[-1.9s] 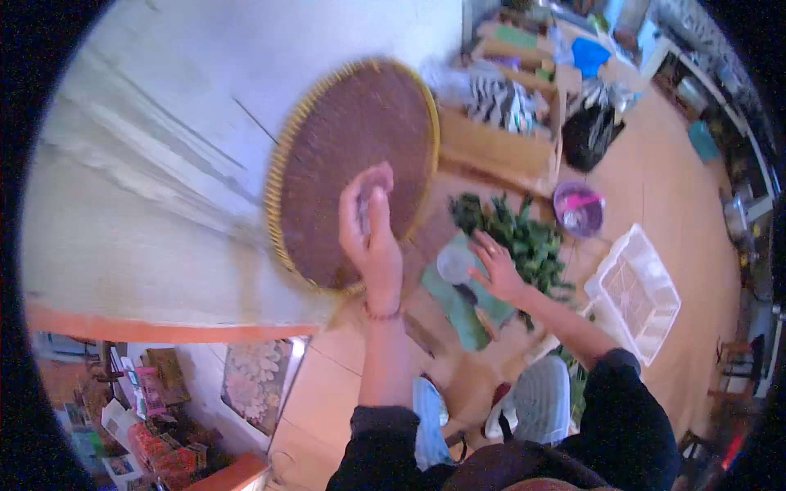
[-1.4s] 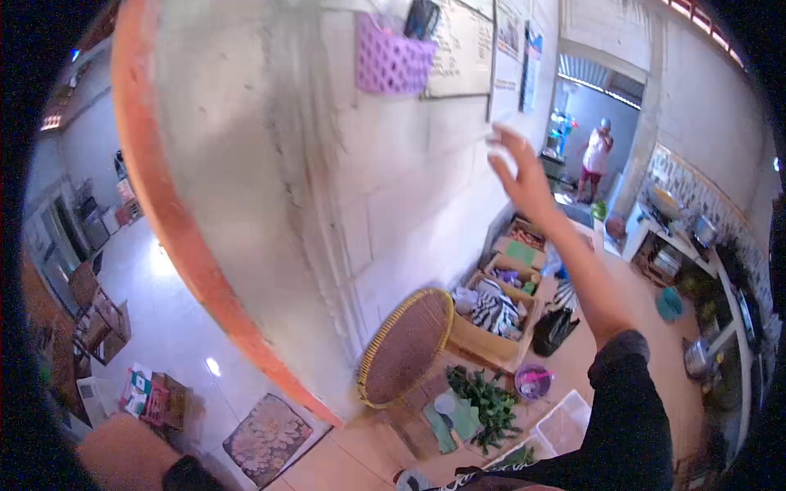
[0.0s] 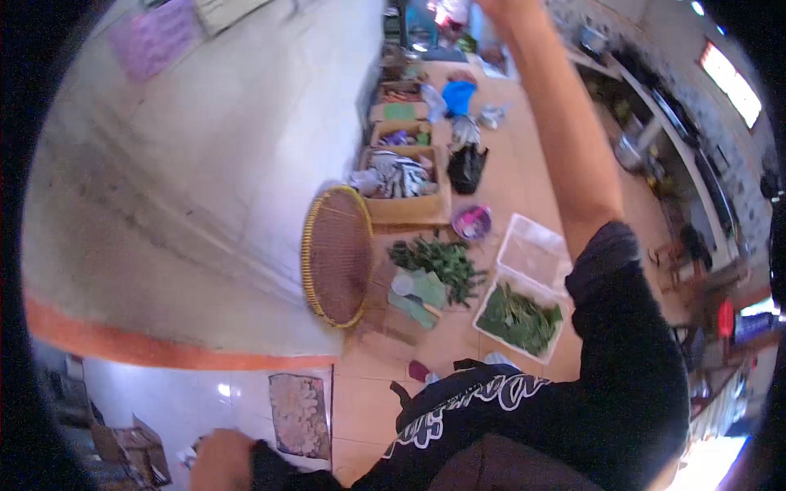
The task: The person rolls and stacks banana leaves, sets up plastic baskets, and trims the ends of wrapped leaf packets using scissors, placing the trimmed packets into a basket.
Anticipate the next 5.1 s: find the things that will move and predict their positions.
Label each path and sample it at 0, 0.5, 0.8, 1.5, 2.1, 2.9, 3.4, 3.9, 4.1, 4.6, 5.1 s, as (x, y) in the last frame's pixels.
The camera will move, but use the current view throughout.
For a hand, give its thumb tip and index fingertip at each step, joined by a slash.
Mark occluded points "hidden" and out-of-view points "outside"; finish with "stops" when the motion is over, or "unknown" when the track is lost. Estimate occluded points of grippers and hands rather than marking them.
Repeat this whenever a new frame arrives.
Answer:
black-handled scissors: hidden (521, 277) (512, 295) (515, 302) (526, 320) (527, 335) stops
wrapped banana leaf packet: hidden hidden (454, 188) hidden hidden (521, 320) (517, 317) (515, 322) (515, 321) (515, 325) (515, 332)
left hand: (104, 413)/(92, 373) (528, 282)/(518, 271) (502, 297)/(507, 300) (454, 260)/(453, 249) (488, 271)/(484, 259) (518, 324)/(521, 315) (514, 322)/(517, 311) (513, 328)/(518, 317) (513, 327)/(516, 316) (513, 331)/(517, 321) (514, 336)/(519, 327)
right hand: outside (517, 280)/(509, 278) (520, 308)/(522, 302) (510, 313)/(509, 313) (519, 324)/(518, 324) (520, 337)/(514, 338) (511, 339)/(512, 340) stops

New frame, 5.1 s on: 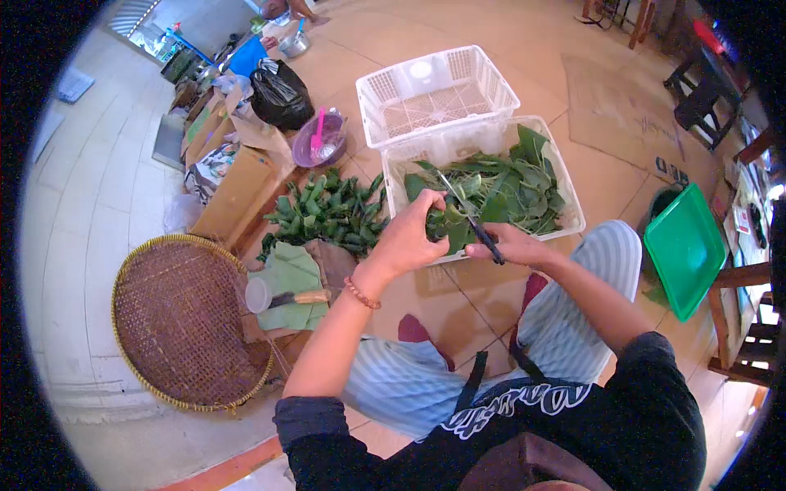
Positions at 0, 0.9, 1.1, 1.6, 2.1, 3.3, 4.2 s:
black-handled scissors: (469, 217) (479, 225) (479, 225) (478, 224) (485, 231) (463, 223) (469, 212)
wrapped banana leaf packet: (443, 223) (439, 229) (438, 233) (445, 246) (437, 249) (425, 216) (404, 107)
left hand: (449, 235)/(441, 202) (438, 209)/(446, 209) (447, 217)/(449, 216) (455, 228)/(460, 225) (449, 231)/(452, 229) (440, 212)/(418, 195) (374, 133)/(358, 125)
right hand: (468, 250)/(481, 250) (482, 254)/(506, 248) (481, 258)/(503, 244) (481, 256)/(504, 228) (493, 257)/(515, 246) (454, 242)/(468, 257) (461, 225)/(468, 244)

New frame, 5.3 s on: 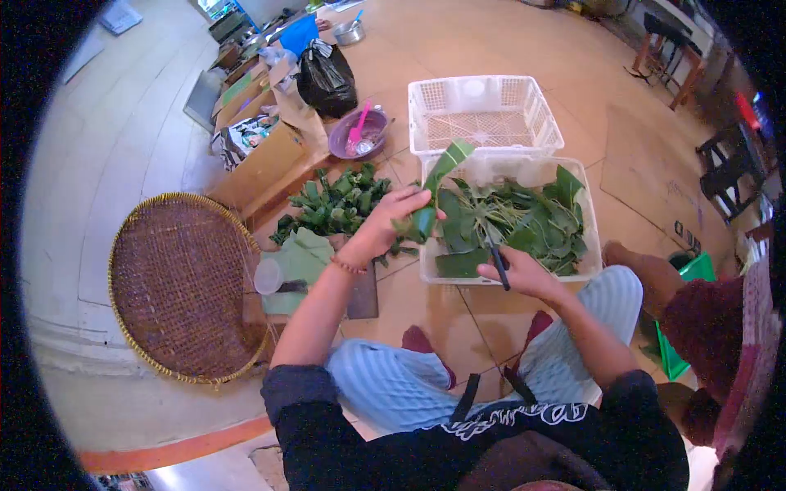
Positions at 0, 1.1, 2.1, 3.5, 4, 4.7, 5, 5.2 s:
black-handled scissors: (493, 245) (506, 271) (504, 275) (497, 272) (485, 269) (490, 267) (504, 265) (506, 266)
wrapped banana leaf packet: (426, 209) (457, 259) (460, 240) (518, 118) stops
wrapped banana leaf packet: hidden hidden hidden hidden (364, 175) (456, 230) (468, 237) (466, 237)
left hand: (428, 195)/(436, 197) (480, 252)/(481, 255) (487, 251)/(475, 237) (372, 182)/(366, 179) (382, 194)/(373, 185) (471, 248)/(462, 220) (487, 256)/(480, 228) (486, 252)/(479, 225)
right hand: (482, 270)/(492, 261) (501, 300)/(526, 296) (495, 299)/(494, 298) (489, 294)/(497, 304) (477, 289)/(488, 299) (482, 288)/(484, 299) (495, 281)/(497, 298) (495, 284)/(502, 299)

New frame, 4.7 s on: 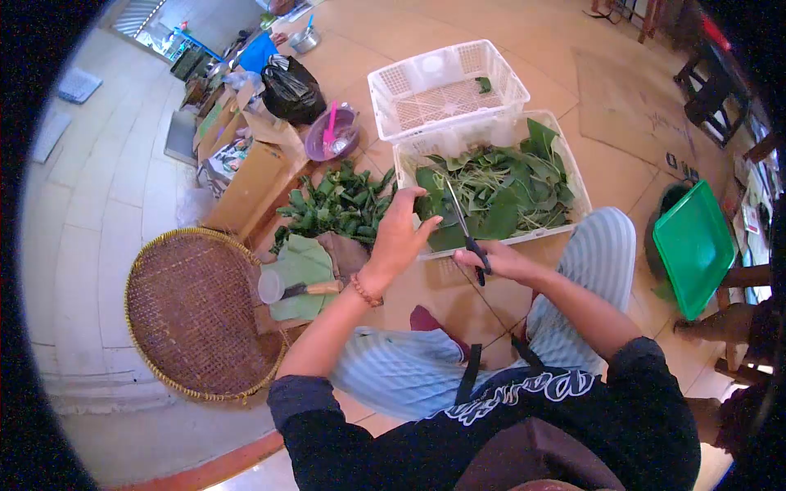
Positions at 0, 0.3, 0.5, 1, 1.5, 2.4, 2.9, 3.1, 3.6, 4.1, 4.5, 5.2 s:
black-handled scissors: (465, 233) (477, 228) (482, 228) (481, 240) (486, 243) (470, 242) (457, 244) (459, 245) (471, 240) (494, 237) (523, 231) (528, 228)
wrapped banana leaf packet: (429, 204) (440, 208) (439, 208) (431, 232) (444, 246) (411, 94) stops
wrapped banana leaf packet: hidden hidden hidden hidden hidden hidden (298, 179) (300, 174) (414, 217) (441, 235) (458, 242) (480, 242)
left hand: (435, 218)/(420, 192) (453, 222)/(440, 197) (452, 219)/(439, 194) (440, 209)/(444, 210) (460, 225)/(464, 227) (339, 187)/(328, 186) (314, 181)/(309, 185) (308, 169)/(307, 170) (389, 250)/(400, 240) (424, 281)/(435, 268) (479, 198)/(479, 188) (503, 203)/(504, 204)
right hand: (459, 255)/(467, 266) (468, 245)/(478, 263) (473, 249)/(486, 262) (475, 270)/(496, 259) (483, 269)/(506, 264) (464, 263)/(488, 264) (452, 267)/(475, 264) (455, 268)/(471, 269) (467, 265)/(474, 266) (494, 261)/(508, 267) (523, 270)/(536, 269) (526, 269)/(536, 256)

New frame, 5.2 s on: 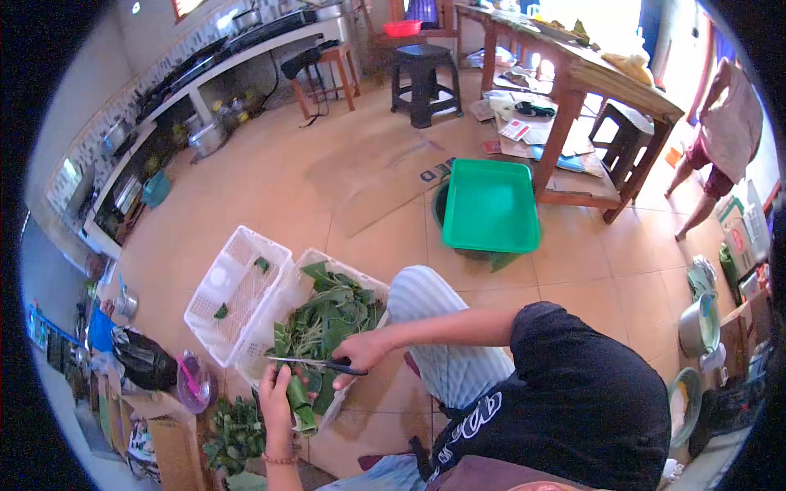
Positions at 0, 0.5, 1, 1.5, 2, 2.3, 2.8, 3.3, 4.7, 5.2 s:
black-handled scissors: (322, 363) (319, 365) (310, 378) (333, 382) (343, 384) (327, 387) (331, 378) (331, 372) (319, 388) (322, 384)
wrapped banana leaf packet: (298, 400) (305, 387) (322, 382) (337, 396) (295, 382) (306, 371) (315, 374) (293, 357) (239, 273) (239, 273)
wrapped banana leaf packet: hidden hidden hidden hidden hidden hidden hidden hidden (188, 418) (266, 413)
left hand: (287, 367)/(291, 365) (272, 375)/(277, 370) (286, 386)/(292, 385) (306, 391)/(312, 388) (269, 386)/(270, 386) (290, 387)/(270, 383) (301, 386)/(282, 383) (258, 368)/(262, 366) (166, 420)/(175, 406) (254, 406)/(261, 403)
right hand: (339, 390)/(352, 370) (319, 385)/(325, 369) (323, 400)/(333, 376) (345, 400)/(357, 381) (346, 398)/(368, 398) (331, 403)/(346, 403) (336, 395)/(344, 390) (334, 387)/(353, 390) (326, 407)/(344, 400) (334, 404)/(350, 391)

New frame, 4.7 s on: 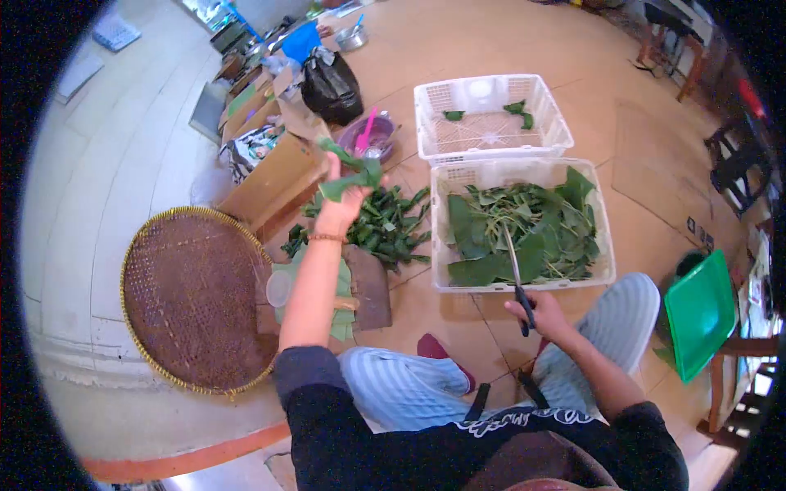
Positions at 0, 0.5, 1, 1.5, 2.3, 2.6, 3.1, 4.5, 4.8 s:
black-handled scissors: (518, 284) (532, 289) (521, 301) (527, 304) (521, 302) (527, 293) (528, 294) (525, 284) (516, 286)
wrapped banana leaf packet: (360, 173) (461, 256) (489, 295) (486, 297) (473, 253) (493, 268) (497, 269) (469, 107) (469, 107)
left hand: (332, 156)/(357, 151) (458, 238)/(465, 241) (499, 280)/(499, 281) (498, 285)/(500, 286) (485, 255)/(467, 244) (504, 276)/(489, 257) (506, 277)/(494, 256) (387, 211)/(386, 196) (380, 218)/(379, 211)
right hand: (508, 306)/(520, 314) (524, 317)/(536, 316) (516, 335)/(518, 312) (519, 327)/(537, 320) (514, 322)/(522, 333) (518, 315)/(517, 306) (520, 316)/(520, 306) (517, 305)/(527, 316) (508, 305)/(520, 314)

